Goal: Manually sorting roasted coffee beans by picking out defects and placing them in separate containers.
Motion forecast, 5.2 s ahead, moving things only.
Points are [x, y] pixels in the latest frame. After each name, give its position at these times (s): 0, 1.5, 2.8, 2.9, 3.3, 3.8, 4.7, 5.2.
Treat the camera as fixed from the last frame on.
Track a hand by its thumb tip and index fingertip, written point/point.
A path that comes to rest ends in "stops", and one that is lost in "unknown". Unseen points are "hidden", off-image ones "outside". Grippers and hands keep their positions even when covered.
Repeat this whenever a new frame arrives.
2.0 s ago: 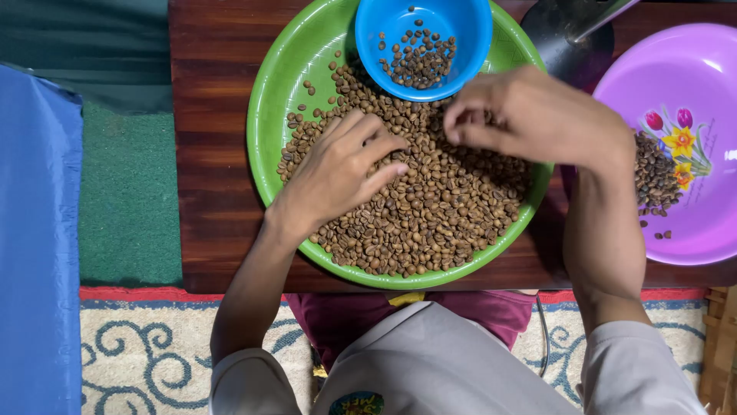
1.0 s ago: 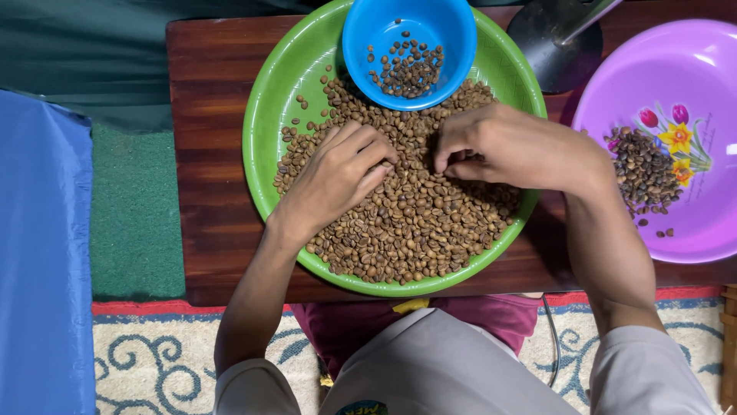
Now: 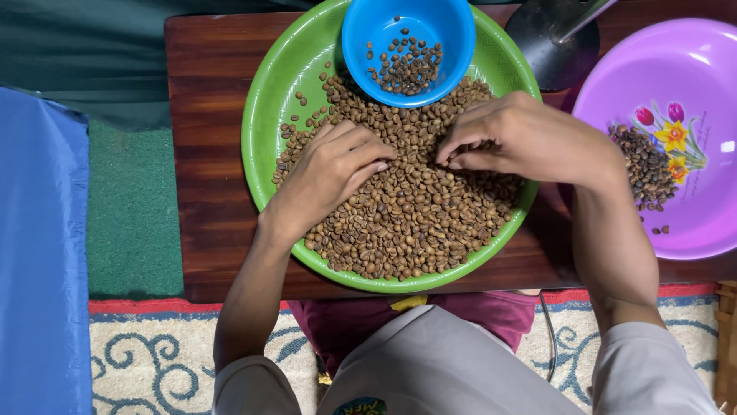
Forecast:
left hand: [383, 175]/[394, 153] [372, 149]/[390, 130] [395, 191]/[397, 174] [394, 191]/[394, 172] [395, 220]/[397, 204] [353, 179]/[360, 163] [348, 186]/[359, 165] [336, 180]/[353, 158]
right hand: [450, 172]/[438, 163] [470, 140]/[438, 153] [432, 213]/[409, 187] [429, 234]/[401, 203] [435, 194]/[422, 187] [418, 183]/[411, 163] [398, 183]/[389, 170] [396, 196]/[390, 181]

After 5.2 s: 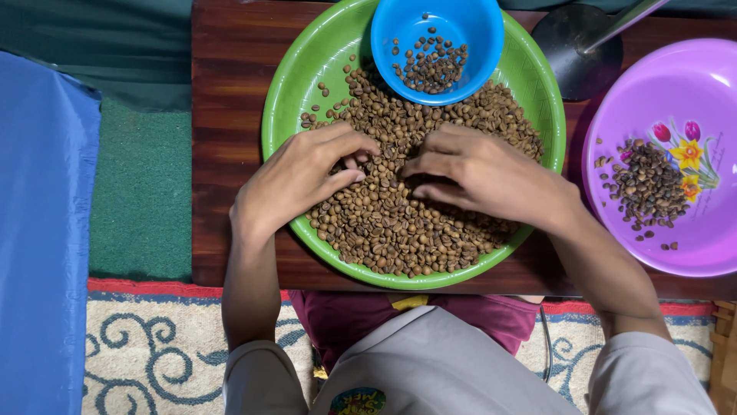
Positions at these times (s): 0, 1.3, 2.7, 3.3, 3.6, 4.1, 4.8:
left hand: [359, 171]/[378, 150] [412, 196]/[418, 183] [424, 169]/[427, 172] [383, 134]/[391, 123] [367, 132]/[381, 120] [378, 137]/[386, 122] [382, 134]/[392, 123]
right hand: [417, 191]/[412, 176] [470, 178]/[453, 160] [482, 175]/[464, 162] [433, 140]/[427, 122] [415, 157]/[392, 144] [434, 150]/[421, 147] [421, 164]/[410, 158]

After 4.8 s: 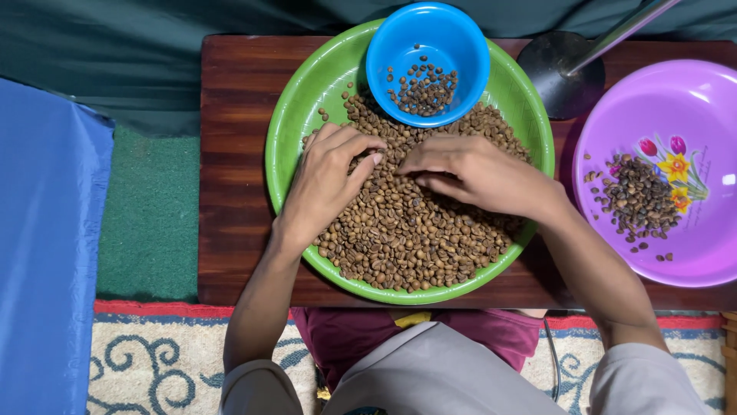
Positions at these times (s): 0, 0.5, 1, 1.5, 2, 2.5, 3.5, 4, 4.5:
brown roasted coffee bean: hidden hidden hidden hidden hidden hidden hidden [409, 165] [415, 101]
left hand: [377, 155]/[387, 145] [402, 178]/[410, 169] [411, 182]/[418, 174] [416, 192]/[423, 186] [403, 169]/[412, 157] [403, 167]/[412, 156] [417, 191]/[425, 184] [407, 171]/[412, 159] [410, 102]/[414, 101]
right hand: [414, 183]/[404, 176] [470, 156]/[465, 143] [473, 157]/[469, 144] [446, 166]/[441, 161] [469, 152]/[438, 138] [481, 149]/[444, 135] [447, 173]/[444, 166] [447, 170]/[452, 162] [459, 152]/[455, 144]

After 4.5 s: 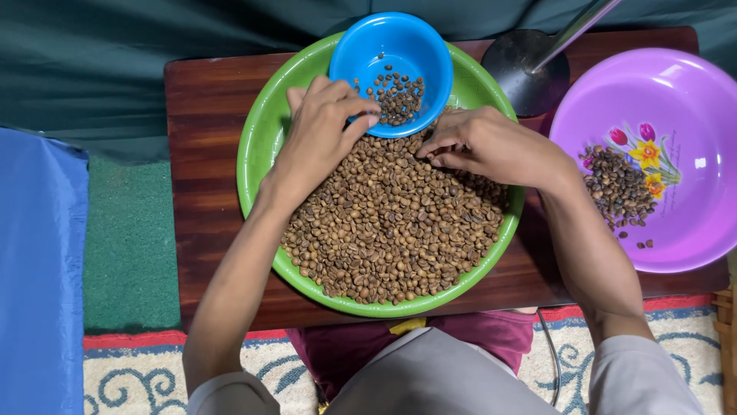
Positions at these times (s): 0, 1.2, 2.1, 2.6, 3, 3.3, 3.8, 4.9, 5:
left hand: [373, 118]/[378, 115] [371, 209]/[374, 199] [356, 210]/[372, 198] [358, 220]/[358, 214] [367, 208]/[372, 202] [362, 208]/[371, 196] [364, 209]/[371, 196] [362, 186]/[368, 178] [374, 189]/[375, 182]
right hand: [427, 163]/[423, 155] [404, 199]/[400, 190] [402, 192]/[395, 183] [393, 201]/[395, 188] [387, 199]/[386, 185] [390, 196]/[391, 190] [391, 180]/[402, 186] [411, 181]/[420, 170] [407, 191]/[413, 181]

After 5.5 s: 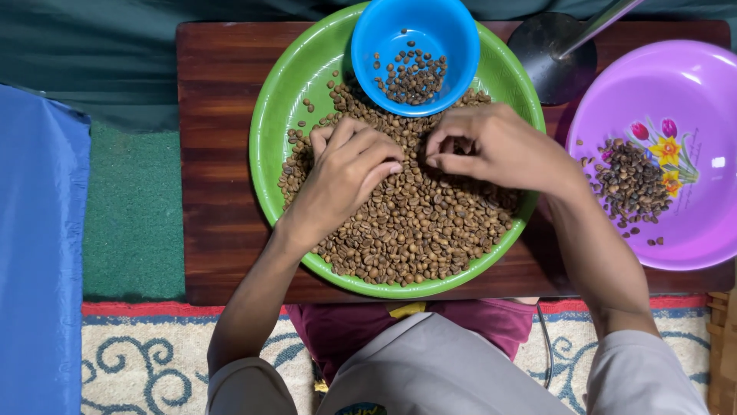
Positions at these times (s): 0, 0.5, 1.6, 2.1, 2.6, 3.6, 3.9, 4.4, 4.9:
brown roasted coffee bean: hidden [398, 163] [397, 156] [408, 76] hidden hidden hidden hidden hidden
left hand: [398, 165]/[403, 159] [401, 167]/[406, 156] [398, 160]/[403, 147] [407, 83]/[415, 69] [409, 163]/[418, 151] [411, 184]/[416, 174] [412, 186]/[416, 178] [412, 171]/[416, 166] [408, 174]/[421, 160]
right hand: [424, 164]/[432, 152] [441, 162]/[427, 152] [441, 152]/[431, 146] [482, 116]/[472, 107] [457, 140]/[454, 130] [442, 172]/[431, 157] [450, 168]/[442, 157] [445, 190]/[447, 176] [447, 160]/[438, 154]

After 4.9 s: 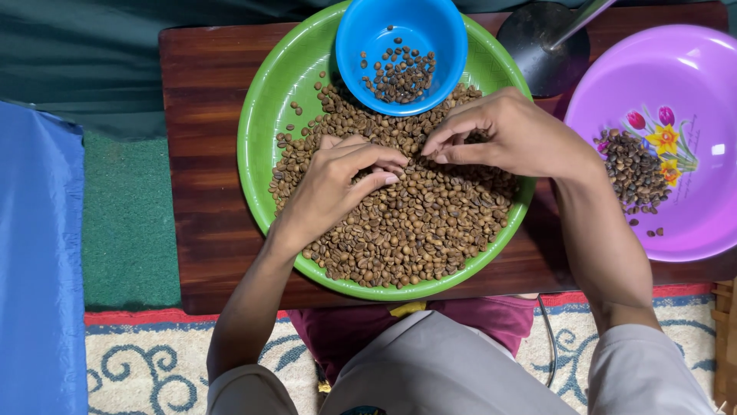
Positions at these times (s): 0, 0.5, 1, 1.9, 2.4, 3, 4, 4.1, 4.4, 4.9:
dark roasted coffee bean: hidden hidden [429, 181] [432, 129] [438, 87] hidden hidden hidden hidden hidden
left hand: [396, 176]/[408, 161] [395, 174]/[409, 165] [400, 178]/[410, 172] [397, 181]/[405, 169] [384, 97]/[388, 88] [403, 160]/[405, 141] [406, 176]/[410, 168] [408, 180]/[415, 170] [407, 177]/[413, 176] [384, 109]/[388, 90]
right hand: [435, 161]/[425, 154] [440, 176]/[435, 161] [427, 189]/[426, 170] [440, 127]/[428, 124] [441, 84]/[431, 78] [433, 174]/[423, 155] [421, 173]/[421, 157] [426, 168]/[430, 151] [430, 152]/[431, 138] [443, 118]/[427, 117]

